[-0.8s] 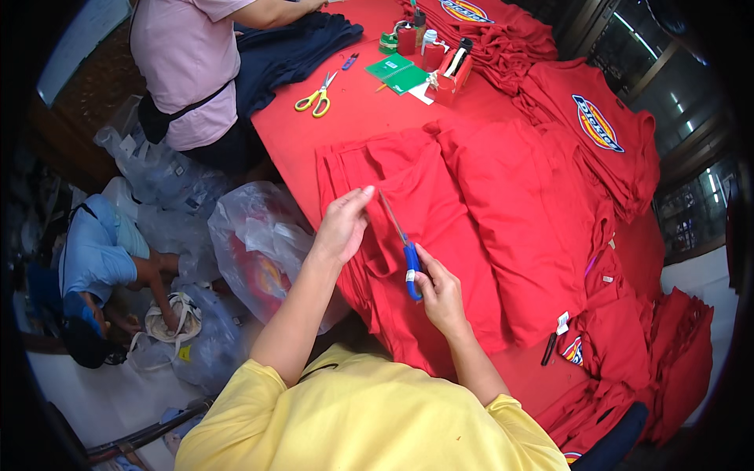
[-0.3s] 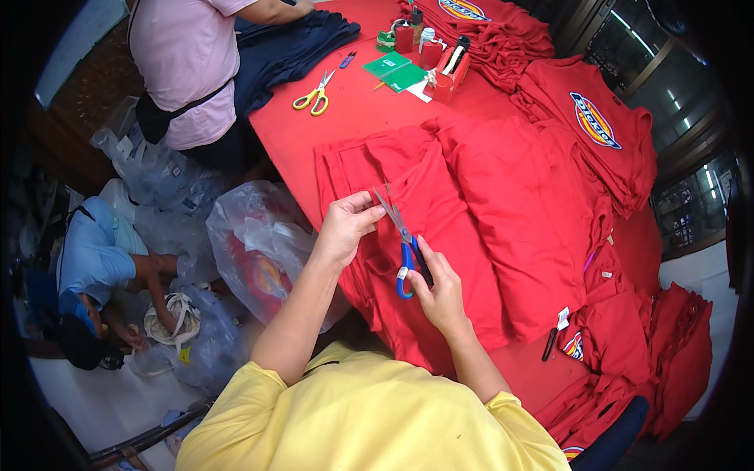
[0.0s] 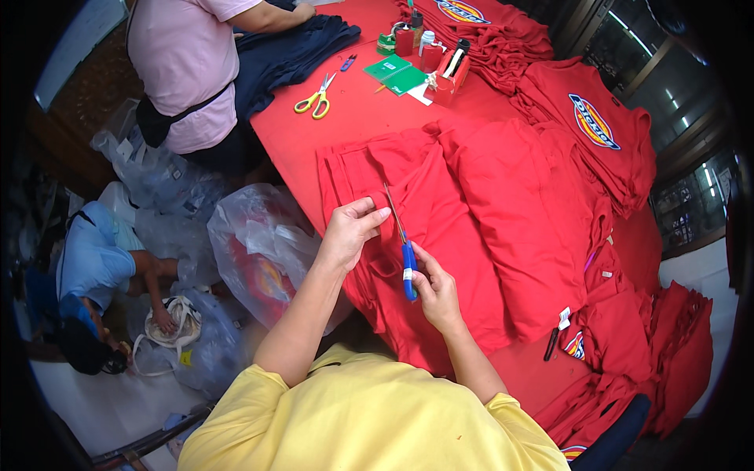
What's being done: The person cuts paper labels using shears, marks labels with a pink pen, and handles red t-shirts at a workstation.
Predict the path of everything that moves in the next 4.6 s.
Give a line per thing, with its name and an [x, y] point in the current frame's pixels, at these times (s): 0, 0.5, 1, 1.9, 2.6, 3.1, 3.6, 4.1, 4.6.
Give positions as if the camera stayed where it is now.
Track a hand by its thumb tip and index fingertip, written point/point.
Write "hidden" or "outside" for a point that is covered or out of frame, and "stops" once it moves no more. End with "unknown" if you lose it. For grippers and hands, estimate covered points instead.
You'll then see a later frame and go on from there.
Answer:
blue-handled scissors: [406, 247] [403, 249] [404, 255] [423, 249] [404, 353] [428, 359] [422, 354] [607, 329] [447, 389]
red t-shirt: [424, 235] [423, 235] [424, 236] [415, 241] [415, 241] [423, 242] [436, 267] [521, 257] [521, 257]
left hand: [386, 208]/[390, 202] [379, 206]/[381, 207] [381, 208]/[390, 199] [357, 182]/[359, 169] [321, 219]/[297, 192] [407, 347]/[389, 331] [402, 364]/[402, 351] [407, 335]/[394, 326] [422, 351]/[426, 348]
right hand: [412, 273]/[414, 246] [409, 270]/[413, 242] [407, 280]/[418, 249] [436, 277]/[424, 254] [409, 377]/[418, 346] [432, 382]/[438, 356] [427, 352]/[427, 331] [599, 322]/[605, 316] [438, 410]/[454, 384]

